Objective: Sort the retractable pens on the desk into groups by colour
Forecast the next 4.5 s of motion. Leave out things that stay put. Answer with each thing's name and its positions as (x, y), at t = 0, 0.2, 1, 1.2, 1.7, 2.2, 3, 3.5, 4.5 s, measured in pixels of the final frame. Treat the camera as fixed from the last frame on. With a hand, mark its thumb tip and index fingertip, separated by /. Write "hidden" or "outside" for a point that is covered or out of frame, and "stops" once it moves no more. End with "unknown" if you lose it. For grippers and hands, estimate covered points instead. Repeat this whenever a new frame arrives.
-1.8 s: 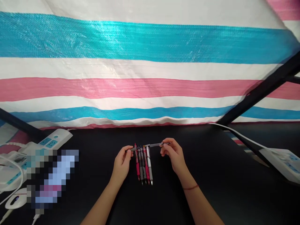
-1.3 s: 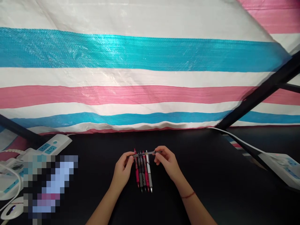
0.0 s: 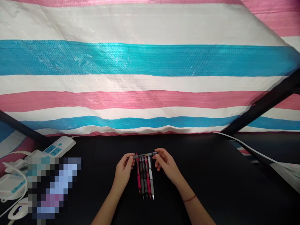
grey translucent retractable pen: (145, 155) (146, 152) (146, 148) (145, 147) (146, 149) (145, 149) (152, 149) (157, 152) (158, 156)
left hand: (134, 156)/(135, 156) (136, 151)/(137, 152) (138, 149)/(136, 148) (137, 149)/(136, 147) (138, 148)/(138, 148) (137, 148)/(137, 148) (144, 158)/(148, 156) (153, 163)/(155, 159) (158, 166)/(157, 159)
right hand: (156, 154)/(154, 153) (156, 149)/(155, 152) (156, 147)/(154, 147) (156, 144)/(155, 146) (157, 145)/(154, 147) (154, 149)/(152, 146) (161, 142)/(160, 142) (159, 144)/(159, 139) (157, 144)/(157, 141)

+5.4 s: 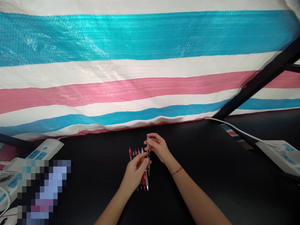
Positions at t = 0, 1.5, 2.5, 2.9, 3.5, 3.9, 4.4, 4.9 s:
grey translucent retractable pen: (148, 152) (161, 142) (161, 139) (158, 134) stops
white retractable pen with grey grip: (146, 179) (146, 179) (146, 179) (146, 179) (149, 170) (141, 150) (139, 151) (135, 151)
left hand: (150, 159)/(149, 154) (135, 151)/(137, 147) (135, 151)/(138, 149) (136, 153)/(139, 149) (135, 153)/(138, 148) (134, 151)/(137, 145) (130, 150)/(133, 148) (126, 149)/(128, 154)
right hand: (148, 139)/(148, 137) (158, 137)/(160, 143) (161, 141)/(161, 140) (143, 159)/(141, 155) (148, 152)/(143, 152) (154, 139)/(156, 136) (152, 141)/(152, 145) (150, 145)/(149, 143)

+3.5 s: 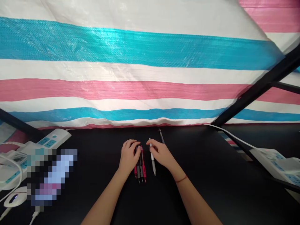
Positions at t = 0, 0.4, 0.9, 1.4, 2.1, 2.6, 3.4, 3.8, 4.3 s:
white retractable pen with grey grip: (153, 157) (148, 140) (146, 141) (143, 141) (143, 141) (143, 140) (143, 140) (144, 139) (152, 135)
left hand: (139, 147)/(141, 143) (138, 144)/(141, 140) (135, 142)/(137, 142) (131, 142)/(132, 148) (132, 141)/(134, 139) (132, 141)/(134, 139) (132, 140)/(133, 139) (131, 140)/(133, 140) (128, 137)/(130, 138)
right hand: (151, 147)/(146, 146) (158, 134)/(159, 133) (156, 136)/(155, 140) (153, 139)/(152, 139) (154, 136)/(154, 140) (154, 137)/(153, 136) (152, 139)/(152, 137) (153, 138)/(153, 137) (162, 133)/(164, 131)

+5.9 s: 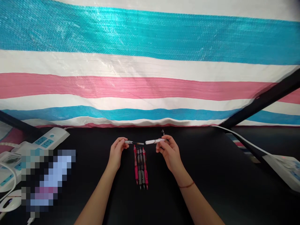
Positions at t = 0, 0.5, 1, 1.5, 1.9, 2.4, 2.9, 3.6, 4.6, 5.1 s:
white retractable pen with grey grip: (150, 142) (146, 141) (145, 141) (146, 143) (145, 141) stops
left hand: (126, 140)/(126, 141) (130, 141)/(131, 141) (133, 143)/(133, 140) (135, 145)/(135, 143) (134, 144)/(133, 141) (134, 143)/(133, 140) stops
right hand: (161, 141)/(162, 139) (159, 141)/(161, 139) (156, 142)/(157, 141) (158, 140)/(159, 142) (156, 143)/(157, 139) (157, 141)/(156, 146) (156, 143)/(156, 139) (155, 144)/(156, 139) (156, 143)/(155, 142) (154, 145)/(153, 140)

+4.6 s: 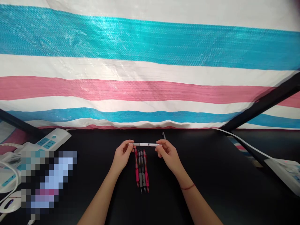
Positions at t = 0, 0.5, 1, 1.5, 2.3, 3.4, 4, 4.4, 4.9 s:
white retractable pen with grey grip: (145, 144) (145, 144) (151, 144) (163, 152) (164, 155) (166, 157) (165, 156) (164, 156) (159, 149)
left hand: (134, 143)/(134, 143) (134, 143)/(134, 142) (139, 148)/(138, 147) (160, 167)/(160, 157) (160, 162)/(157, 160) (162, 164)/(157, 162) (162, 163)/(157, 162) (161, 164)/(157, 162) (154, 157)/(152, 154)
right hand: (157, 145)/(156, 144) (156, 147)/(155, 142) (163, 141)/(161, 138) (161, 143)/(163, 133) (159, 144)/(160, 136) (161, 144)/(161, 136) (160, 145)/(160, 136) (160, 144)/(161, 138) (157, 146)/(155, 139)

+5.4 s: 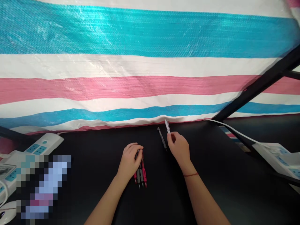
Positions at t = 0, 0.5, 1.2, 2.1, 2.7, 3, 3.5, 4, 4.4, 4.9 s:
white retractable pen with grey grip: (169, 133) (165, 136) (164, 141) stops
red retractable pen: (144, 170) (144, 170) (144, 170) (149, 161) (144, 143) (138, 144) (136, 143) (136, 143) (135, 142) (137, 141)
left hand: (141, 151)/(145, 150) (140, 151)/(144, 150) (133, 150)/(139, 146) (139, 150)/(141, 146) (133, 146)/(135, 141) (127, 142)/(126, 135) (124, 140)/(124, 138) stops
right hand: (168, 135)/(168, 137) (166, 138)/(167, 142) (140, 155)/(139, 159) (148, 147)/(149, 147) (157, 136)/(154, 140) (149, 139)/(151, 147) (145, 144)/(143, 149) (145, 145)/(142, 147) (145, 144)/(142, 144) (145, 143)/(146, 140)

